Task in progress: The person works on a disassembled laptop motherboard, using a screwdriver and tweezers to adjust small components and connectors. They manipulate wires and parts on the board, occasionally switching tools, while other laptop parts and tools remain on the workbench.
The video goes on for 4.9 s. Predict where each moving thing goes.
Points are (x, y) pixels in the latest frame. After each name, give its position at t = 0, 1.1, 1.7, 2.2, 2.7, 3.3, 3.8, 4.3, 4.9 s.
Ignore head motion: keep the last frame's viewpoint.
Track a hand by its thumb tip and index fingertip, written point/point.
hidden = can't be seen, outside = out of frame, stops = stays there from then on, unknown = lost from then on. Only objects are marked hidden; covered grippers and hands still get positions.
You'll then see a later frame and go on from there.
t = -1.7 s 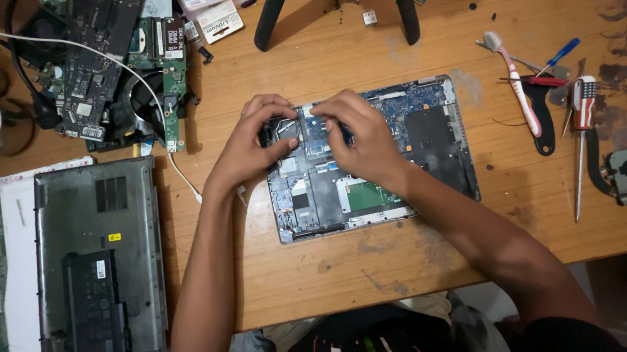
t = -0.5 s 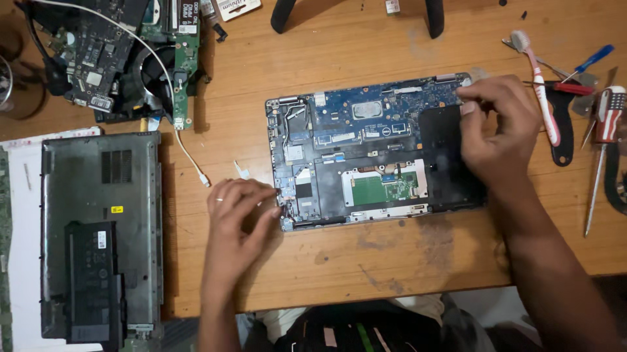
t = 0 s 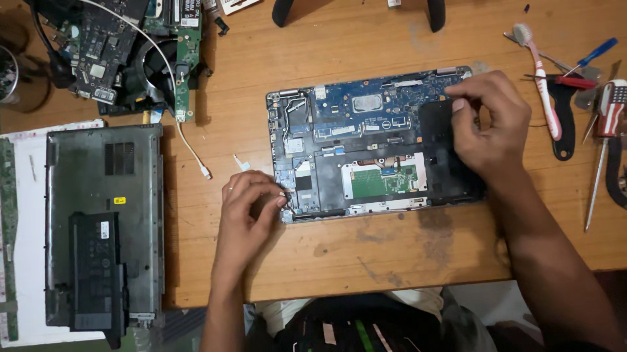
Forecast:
left hand: (282, 201)/(279, 195) (289, 197)/(287, 186) (283, 189)/(285, 182) (285, 190)/(284, 181) (286, 189)/(285, 182) (282, 191)/(281, 183) (286, 191)/(283, 184) (283, 188)/(285, 180) (281, 191)/(281, 178)
right hand: (464, 98)/(456, 95) (404, 157)/(384, 149) (295, 248)/(288, 207) (302, 240)/(292, 201) (300, 237)/(292, 202) (298, 241)/(294, 199) (299, 236)/(294, 201) (302, 217)/(300, 194) (300, 224)/(293, 189)

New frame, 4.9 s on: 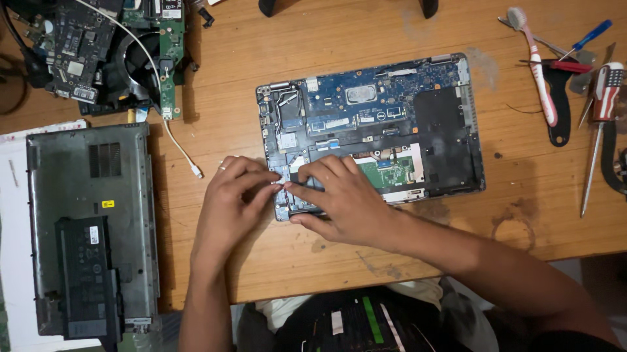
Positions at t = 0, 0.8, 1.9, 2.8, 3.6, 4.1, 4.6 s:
right hand: (297, 223)/(287, 187) (299, 239)/(286, 186) (302, 247)/(283, 187) stops

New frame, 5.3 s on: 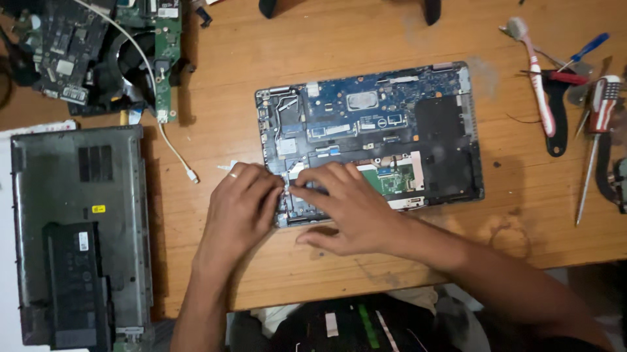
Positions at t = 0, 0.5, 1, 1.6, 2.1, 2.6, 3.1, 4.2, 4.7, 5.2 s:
metal tweezers: (587, 109) (587, 109) (587, 109) (587, 109) (587, 109) (587, 109) (587, 109) outside outside outside
screwdriver with stars-and-stripes handle: (598, 132) (598, 132) (598, 132) (598, 132) (598, 132) (615, 130) outside outside stops
left hand: (276, 192)/(277, 183) (278, 192)/(279, 184) (270, 197)/(279, 184) (274, 195)/(280, 184) (269, 187)/(271, 181) (216, 173)/(215, 169) (206, 170)/(206, 168) (177, 166)/(177, 164) (171, 166)/(171, 165) (213, 173)/(210, 165)
right hand: (303, 246)/(292, 192) (304, 234)/(296, 189) (303, 235)/(297, 192) (303, 235)/(297, 194) (507, 122)/(511, 118) (602, 132)/outside outside outside outside (607, 50)/(603, 47)

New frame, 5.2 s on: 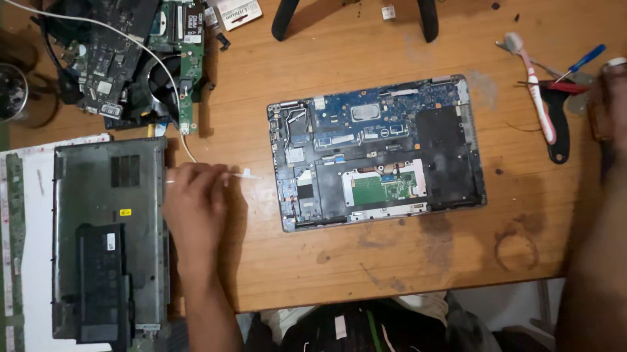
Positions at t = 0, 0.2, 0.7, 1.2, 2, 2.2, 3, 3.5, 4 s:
metal tweezers: outside outside outside outside outside (621, 35) (550, 81) (329, 169) (337, 198)
small white ribbon cable: (246, 175) (248, 176) (246, 173) (244, 174) (234, 181) (246, 176) (253, 174) (271, 184) (276, 197)
left hand: (227, 174)/(225, 167) (239, 181)/(241, 171) (236, 176)/(241, 169) (235, 178)/(241, 166) (225, 178)/(227, 171) (235, 178)/(237, 171) (249, 179)/(250, 169) (264, 186)/(267, 179) (267, 195)/(260, 190)
right hand: (613, 57)/(610, 54) outside/(616, 53) outside/(614, 68) (622, 57)/(612, 63) (610, 63)/(598, 62) (598, 64)/(588, 67) (536, 90)/(538, 86) (316, 176)/(315, 167) (321, 198)/(325, 192)

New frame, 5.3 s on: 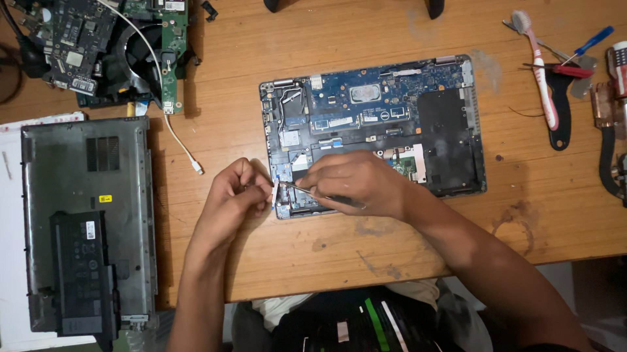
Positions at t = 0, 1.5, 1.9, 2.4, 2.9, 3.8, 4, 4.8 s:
left hand: (262, 193)/(244, 187) (268, 186)/(247, 184) (267, 186)/(248, 183) (270, 184)/(247, 183) (272, 184)/(248, 184) (293, 328)/(299, 308) (282, 294)/(286, 280) (275, 230)/(274, 228)

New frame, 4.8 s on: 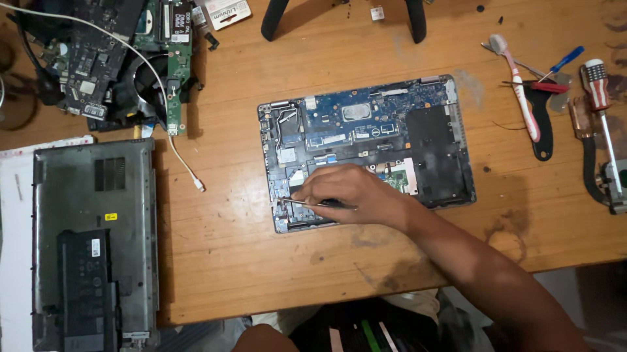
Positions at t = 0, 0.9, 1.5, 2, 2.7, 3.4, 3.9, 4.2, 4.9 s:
left hand: (276, 234)/(275, 234) (267, 228)/(262, 226) (269, 237)/(260, 233) (257, 264)/(244, 259) (276, 215)/(269, 204) (268, 209)/(270, 202) stops

